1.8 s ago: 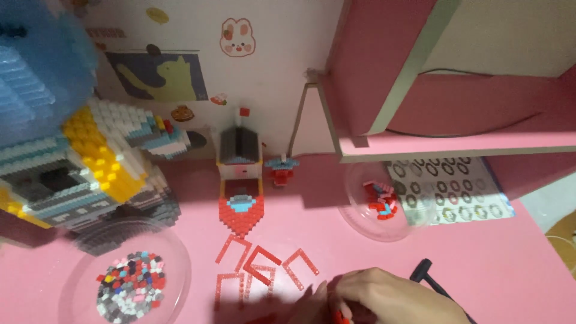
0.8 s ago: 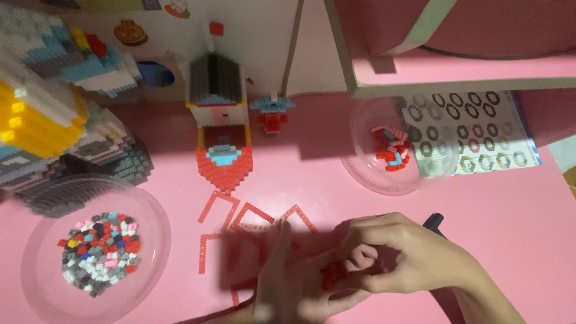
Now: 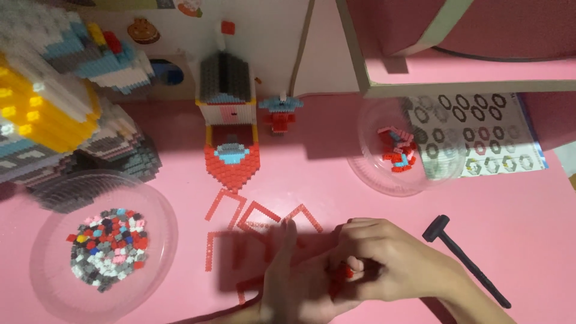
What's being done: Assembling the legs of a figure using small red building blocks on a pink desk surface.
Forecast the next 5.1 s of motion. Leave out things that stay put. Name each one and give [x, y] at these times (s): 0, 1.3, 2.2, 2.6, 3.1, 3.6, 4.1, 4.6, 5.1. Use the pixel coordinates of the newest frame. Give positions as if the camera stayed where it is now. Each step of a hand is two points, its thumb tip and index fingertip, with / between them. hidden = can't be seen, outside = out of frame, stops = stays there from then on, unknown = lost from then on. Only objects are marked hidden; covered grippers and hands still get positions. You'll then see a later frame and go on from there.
small red building block: hidden hidden [361, 247] [362, 246] [354, 226] [347, 209] stops
small red building block: hidden hidden hidden [354, 251] [360, 247] [360, 249] [372, 224] [382, 252] [382, 252]
small red building block: hidden hidden hidden hidden [354, 251] [355, 252] [366, 263] [378, 275] [351, 312]
small red building block: hidden [350, 279] [345, 263] [343, 262] [343, 262] [343, 265] [365, 302] hidden hidden
left hand: [289, 219]/[355, 247] [338, 265]/[351, 262] [285, 216]/[359, 240] [286, 216]/[351, 247] [287, 216]/[365, 243] [298, 221]/[371, 245] [369, 310]/[389, 296] [345, 318]/[347, 302] [324, 310]/[342, 302]
right hand: [337, 288]/[339, 271] [360, 269]/[353, 276] [353, 255]/[364, 257] [356, 258]/[367, 248] [352, 221]/[346, 199] [358, 254]/[365, 255] [372, 233]/[383, 238] [378, 282]/[381, 272] [354, 318]/[355, 309]

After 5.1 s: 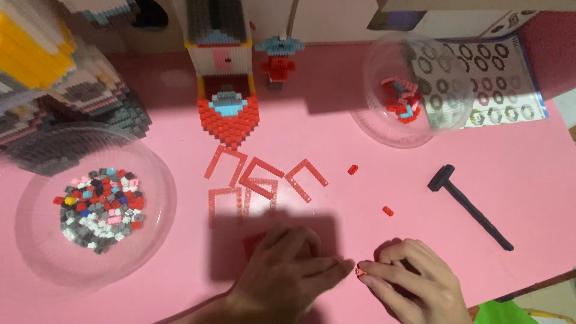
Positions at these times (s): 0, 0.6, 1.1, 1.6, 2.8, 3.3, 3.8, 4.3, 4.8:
small red building block: [359, 271] [358, 270] [358, 270] [343, 264] [339, 260] stops
left hand: [331, 271]/[350, 262] [329, 259]/[339, 245] [323, 257]/[322, 261] [317, 251]/[322, 251] [309, 251]/[322, 253] [308, 252]/[313, 265] [311, 255]/[308, 269] [299, 255]/[305, 271] [315, 254]/[311, 268]
right hand: [362, 277]/[363, 268] [359, 279]/[360, 267] [360, 275]/[358, 266] [349, 268]/[344, 257] [347, 263]/[344, 252] [343, 261]/[340, 251] [349, 260]/[343, 253] [343, 268]/[337, 249] [343, 262]/[340, 250]

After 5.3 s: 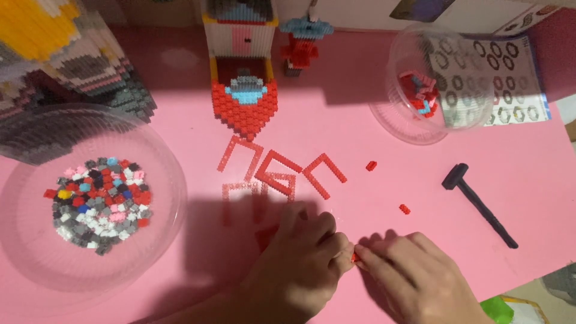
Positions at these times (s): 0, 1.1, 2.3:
left hand: [321, 254]/[325, 265] [325, 250]/[343, 242] [321, 263]/[327, 264]

